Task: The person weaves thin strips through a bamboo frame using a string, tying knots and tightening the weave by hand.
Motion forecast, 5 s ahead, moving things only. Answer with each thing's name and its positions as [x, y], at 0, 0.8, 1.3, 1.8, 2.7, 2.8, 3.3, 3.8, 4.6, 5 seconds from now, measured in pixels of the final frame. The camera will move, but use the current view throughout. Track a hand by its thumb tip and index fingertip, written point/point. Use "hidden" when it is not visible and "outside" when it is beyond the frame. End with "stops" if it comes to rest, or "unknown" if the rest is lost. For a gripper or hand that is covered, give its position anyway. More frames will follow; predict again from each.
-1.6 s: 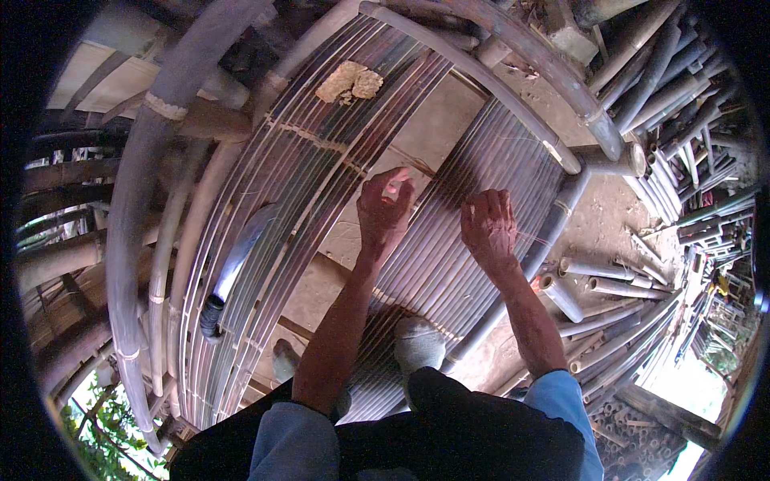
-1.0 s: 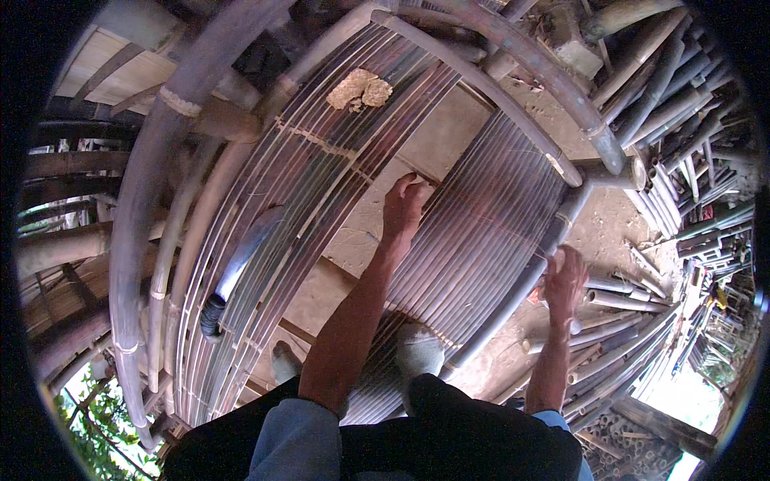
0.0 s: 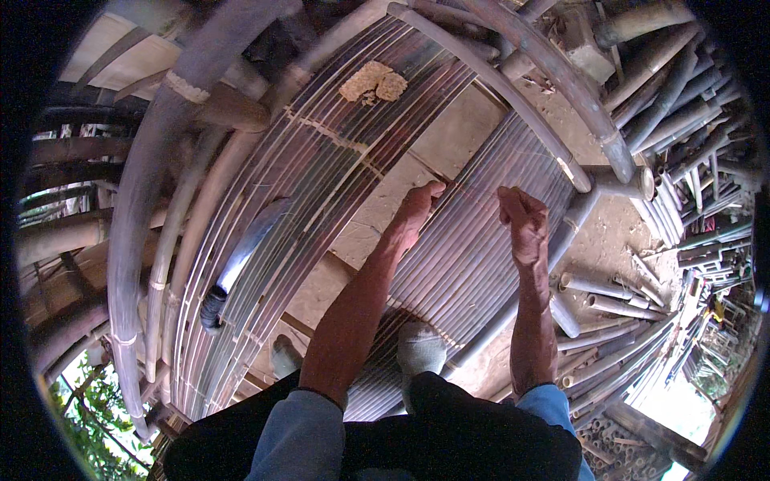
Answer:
thin red string: [472, 189] [467, 212] [491, 201] [491, 201] hidden hidden hidden hidden hidden hidden
thin red string: hidden hidden hidden [359, 351] [360, 339] [358, 341] [292, 428] [313, 350] [327, 331] [354, 311]
left hand: [440, 184]/[449, 196] [436, 195]/[443, 199] [404, 225]/[398, 217] [261, 370]/[256, 369] [356, 350]/[366, 349] [350, 343]/[364, 348] [279, 438]/[291, 439] [282, 360]/[282, 358] [319, 309]/[321, 306] [321, 314]/[319, 305]
right hand: [504, 192]/[496, 200] [487, 236]/[490, 238] [538, 208]/[553, 199] [358, 353]/[362, 340] [374, 350]/[381, 338] [368, 359]/[375, 346] [310, 433]/[290, 406] [333, 315]/[325, 302] [571, 276]/[552, 277] unknown

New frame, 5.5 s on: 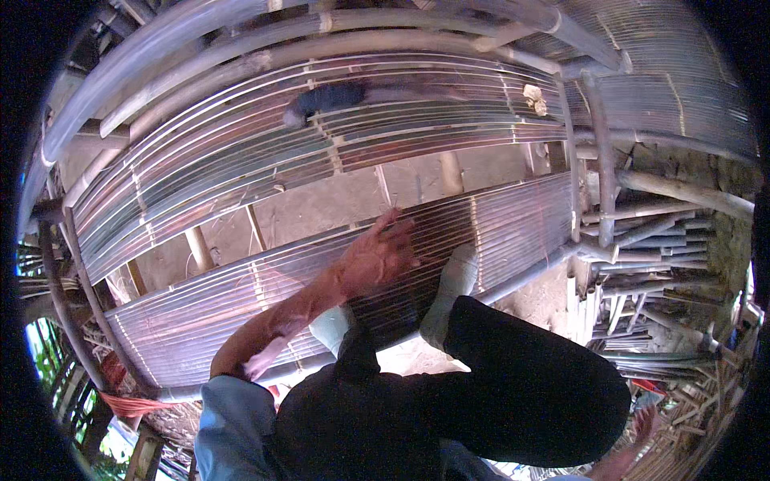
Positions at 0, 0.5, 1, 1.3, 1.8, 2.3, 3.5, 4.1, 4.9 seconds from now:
thin red string: [403, 234] [377, 261] [379, 236] [396, 240] [375, 273] [299, 284] hidden hidden hidden
left hand: [405, 262]/[406, 255] [386, 312]/[376, 322] [367, 258]/[363, 259] [388, 263]/[394, 281] [377, 282]/[378, 299] [322, 284]/[326, 276] [267, 275]/[251, 278] [276, 237]/[265, 238] [282, 257]/[274, 250]
right hand: [637, 380]/[640, 381] [429, 188]/[427, 174] [388, 210]/[398, 213] [399, 211]/[410, 212] [381, 261]/[388, 244] [396, 286]/[402, 277] [302, 210]/[321, 208] [300, 223]/[315, 213] [301, 225]/[313, 216]

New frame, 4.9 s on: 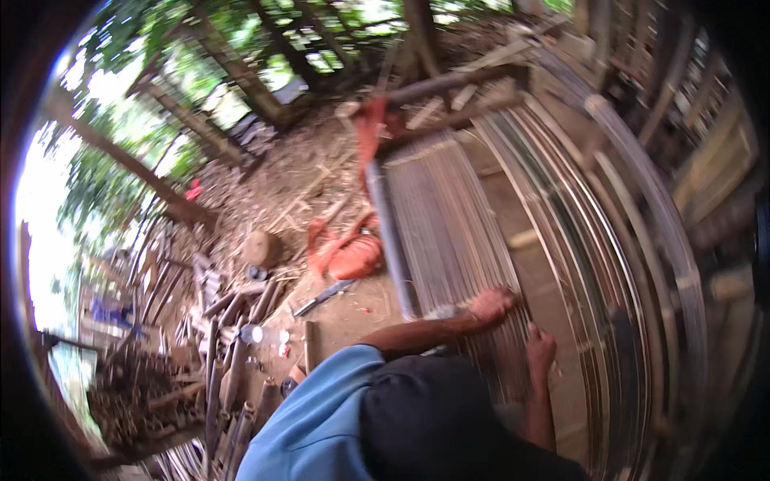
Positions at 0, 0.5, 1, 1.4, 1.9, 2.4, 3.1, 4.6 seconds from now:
thin red string: hidden [499, 332] [499, 332] [472, 297] [408, 243] [520, 295] [544, 306] [514, 352]
left hand: [506, 309]/[510, 302] [508, 302]/[504, 297] [506, 296]/[501, 290] [447, 249]/[434, 255] [251, 73]/[267, 66] [521, 282]/[525, 284] [535, 307]/[560, 282] [468, 279]/[460, 261]
right hand: [532, 323]/[533, 332] [530, 319]/[527, 332] [528, 319]/[525, 330] [523, 317]/[522, 325] [522, 317]/[519, 327] [525, 305]/[528, 296] [557, 317]/[548, 315] [541, 371]/[541, 371]

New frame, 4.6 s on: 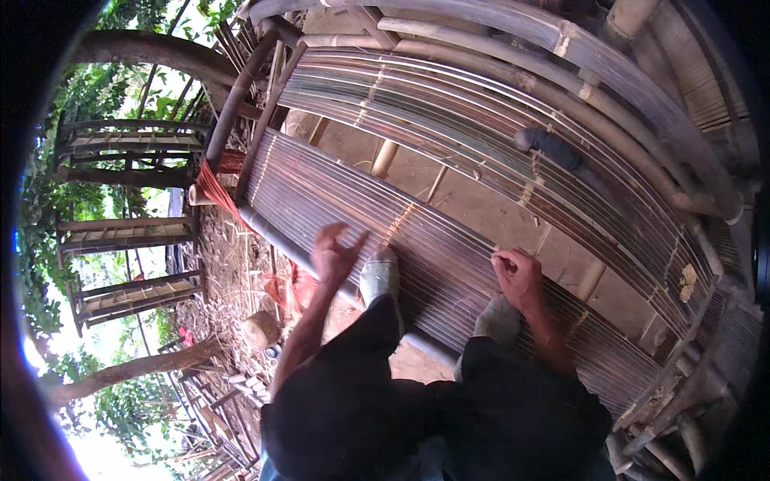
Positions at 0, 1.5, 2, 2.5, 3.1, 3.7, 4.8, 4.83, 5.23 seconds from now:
thin red string: [463, 259] [428, 260] [428, 260] hidden hidden hidden hidden hidden hidden
left hand: [370, 235]/[352, 227] [402, 229]/[401, 225] [360, 203]/[368, 229] [354, 227]/[365, 230] [301, 141]/[296, 140] [301, 165]/[285, 154] [262, 212]/[273, 217] [247, 217]/[259, 216] [183, 216]/[186, 207]
right hand: [502, 257]/[503, 255] [443, 221]/[455, 231] [445, 224]/[458, 232] [458, 224]/[469, 223] [438, 156]/[443, 144] [350, 158]/[363, 156] [351, 162]/[368, 169] [351, 163]/[368, 169] [348, 149]/[358, 152]

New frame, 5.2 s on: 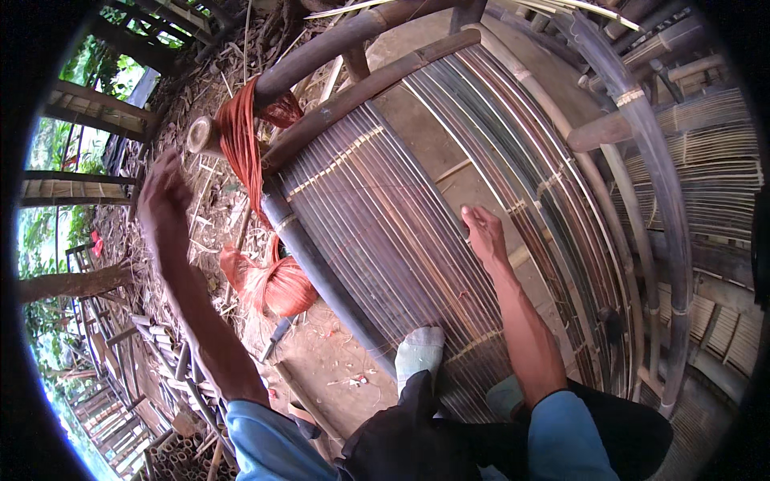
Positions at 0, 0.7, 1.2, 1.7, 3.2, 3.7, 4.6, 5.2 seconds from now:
thin red string: [349, 192] [427, 188] [410, 177] [409, 203] [383, 204] [362, 220] [365, 208] [361, 209]
long thin bamboo strip: hidden hidden hidden hidden [502, 210] [502, 210] [493, 190] [472, 216]
left hand: [179, 168]/[189, 150] [429, 157]/[435, 148] [377, 162]/[392, 138] [120, 337]/[124, 331] [288, 212]/[312, 224] [257, 237]/[287, 274] [229, 228]/[265, 263] [239, 227]/[274, 269]
right hand: [466, 207]/[464, 210] [455, 195]/[452, 192] [487, 201]/[478, 206] [482, 175]/[482, 176] [453, 190]/[446, 181] [406, 209]/[410, 194] [493, 198]/[493, 183] [473, 222]/[479, 208]

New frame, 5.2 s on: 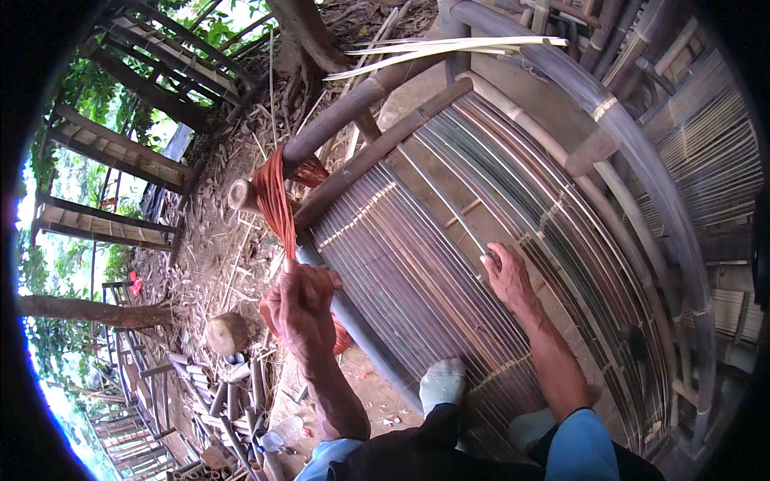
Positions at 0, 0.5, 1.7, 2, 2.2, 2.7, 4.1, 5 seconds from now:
thin red string: [379, 253] [385, 232] [452, 226] [461, 234] [417, 226] [397, 250] [428, 246] [423, 257]
long thin bamboo strip: [485, 254] [485, 277] [485, 277] [485, 277] [485, 277] [485, 277] [473, 264] [483, 277]
left hand: [278, 264]/[304, 297] [229, 250]/[255, 253] [447, 205]/[449, 191] [456, 232]/[463, 197] [376, 218]/[383, 201] [164, 364]/[156, 358] [423, 188]/[412, 188] [408, 268]/[397, 262]
right hand: [488, 260]/[491, 246] [512, 282]/[514, 281] [478, 231]/[473, 232] [477, 236]/[469, 235] [483, 231]/[479, 235] [464, 217]/[462, 220] [475, 253]/[478, 275] [463, 252]/[468, 266]

